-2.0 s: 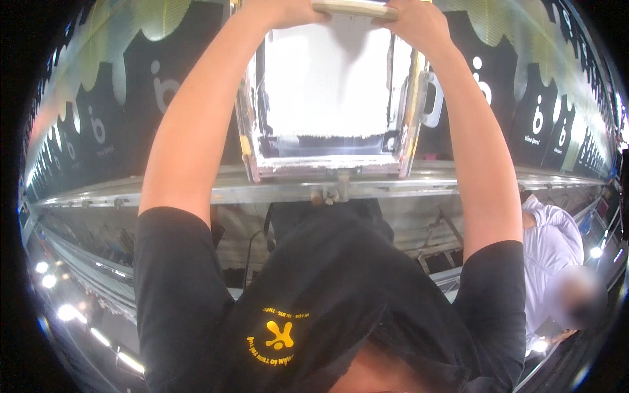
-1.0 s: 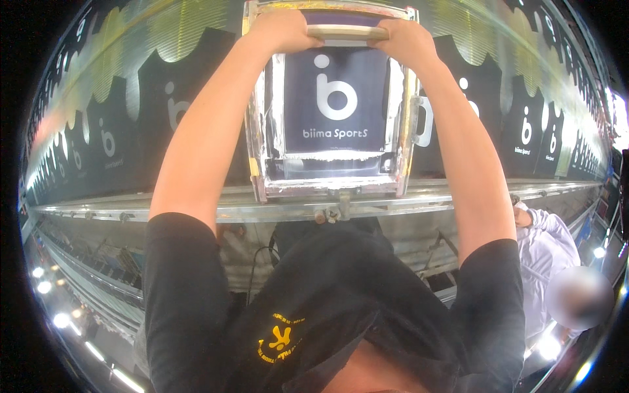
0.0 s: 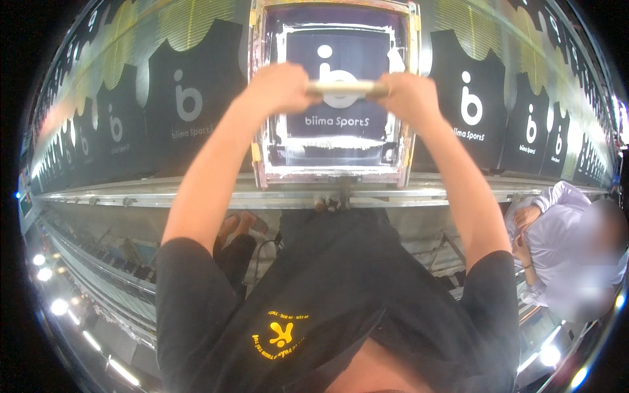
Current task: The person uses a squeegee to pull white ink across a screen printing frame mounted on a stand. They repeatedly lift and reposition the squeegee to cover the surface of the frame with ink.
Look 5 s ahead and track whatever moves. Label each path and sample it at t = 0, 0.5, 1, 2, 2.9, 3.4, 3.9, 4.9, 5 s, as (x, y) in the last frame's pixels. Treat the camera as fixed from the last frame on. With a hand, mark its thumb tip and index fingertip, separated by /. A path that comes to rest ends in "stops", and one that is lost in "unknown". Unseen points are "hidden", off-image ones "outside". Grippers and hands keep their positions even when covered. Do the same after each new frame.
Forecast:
wooden squeegee with orange blade: (344, 88) (344, 66) (355, 152) (338, 121) (197, 166) (206, 49) (196, 47) (194, 55) (193, 52)
screen printing frame: (335, 88) (335, 88) (335, 88) (340, 83) (200, 100) stops
left hand: (317, 102)/(296, 97) (318, 79)/(301, 70) (317, 160)/(324, 141) (325, 127)/(334, 111) (189, 176)/(196, 158) (189, 64)/(195, 57) (178, 65)/(175, 62) (175, 78)/(168, 76) (176, 69)/(168, 68)
right hand: (370, 97)/(383, 92) (365, 73)/(378, 69) (387, 138)/(397, 122) (434, 74)/(431, 78) (275, 78)/(285, 73) (274, 82)/(285, 79) (204, 48)/(223, 29) (211, 63)/(223, 55) (210, 55)/(224, 45)

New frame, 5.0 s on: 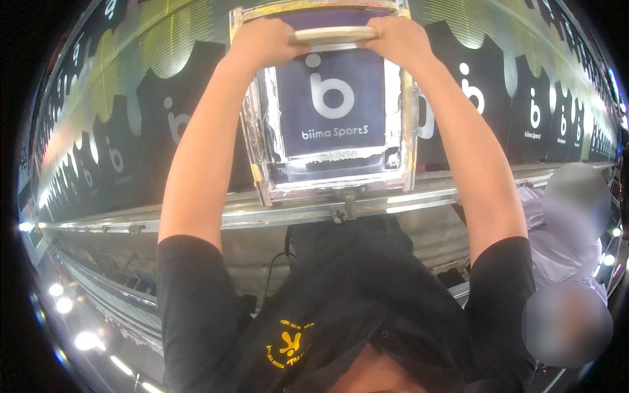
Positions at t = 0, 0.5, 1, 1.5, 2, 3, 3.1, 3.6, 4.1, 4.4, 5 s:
wooden squeegee with orange blade: (332, 35) (338, 126) (339, 75) (338, 70) (341, 158) (340, 147) (337, 169) (228, 180) (190, 167) (175, 76) (181, 82)
screen printing frame: (328, 99) (328, 99) (328, 99) (328, 99) (328, 99) (335, 90) (329, 95) (213, 115) (182, 127) (177, 132) (177, 132)
left hand: (308, 51)/(284, 49) (303, 137)/(302, 120) (314, 91)/(297, 85) (314, 83)/(296, 75) (322, 168)/(329, 149) (321, 155)/(337, 141) (325, 176)/(339, 161) (220, 187)/(224, 172) (180, 174)/(185, 161) (164, 87)/(166, 82) (165, 96)/(156, 96)
right hand: (358, 44)/(372, 38) (377, 125)/(377, 120) (366, 83)/(383, 75) (362, 76)/(376, 67) (398, 126)/(411, 110) (433, 76)/(436, 72) (430, 74)/(433, 68) (304, 84)/(309, 76) (258, 96)/(271, 87) (257, 99)/(270, 89) (199, 86)/(209, 73)

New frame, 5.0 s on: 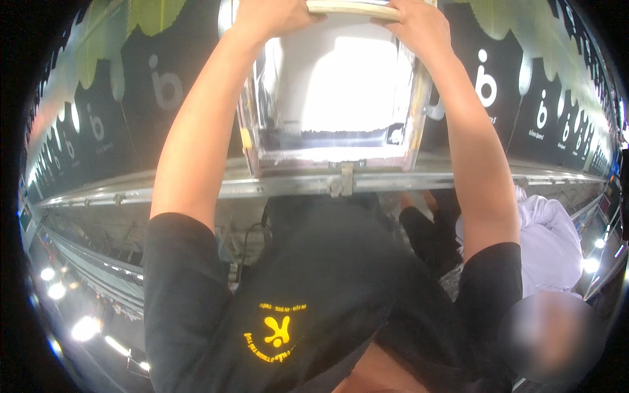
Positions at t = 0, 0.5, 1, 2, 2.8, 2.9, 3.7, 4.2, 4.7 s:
wooden squeegee with orange blade: (350, 8) (339, 130) outside outside (340, 133) (339, 138) (335, 91) (266, 151) (176, 158)
screen printing frame: (332, 71) (332, 71) (332, 71) (332, 71) (332, 71) (334, 61) (338, 60) (266, 63) (173, 88)
left hand: (316, 14)/(288, 10) (305, 138)/(292, 126) (320, 0)/outside (318, 2)/outside (319, 143)/(335, 127) (325, 145)/(334, 136) (322, 99)/(330, 86) (258, 161)/(265, 138) (161, 172)/(166, 150)
right hand: (375, 24)/(392, 17) (376, 137)/(377, 125) (377, 9)/(390, 3) (377, 6)/outside (411, 112)/(428, 94) (443, 88)/(450, 81) (451, 50)/(444, 55) (396, 33)/(394, 31) (244, 56)/(258, 54)

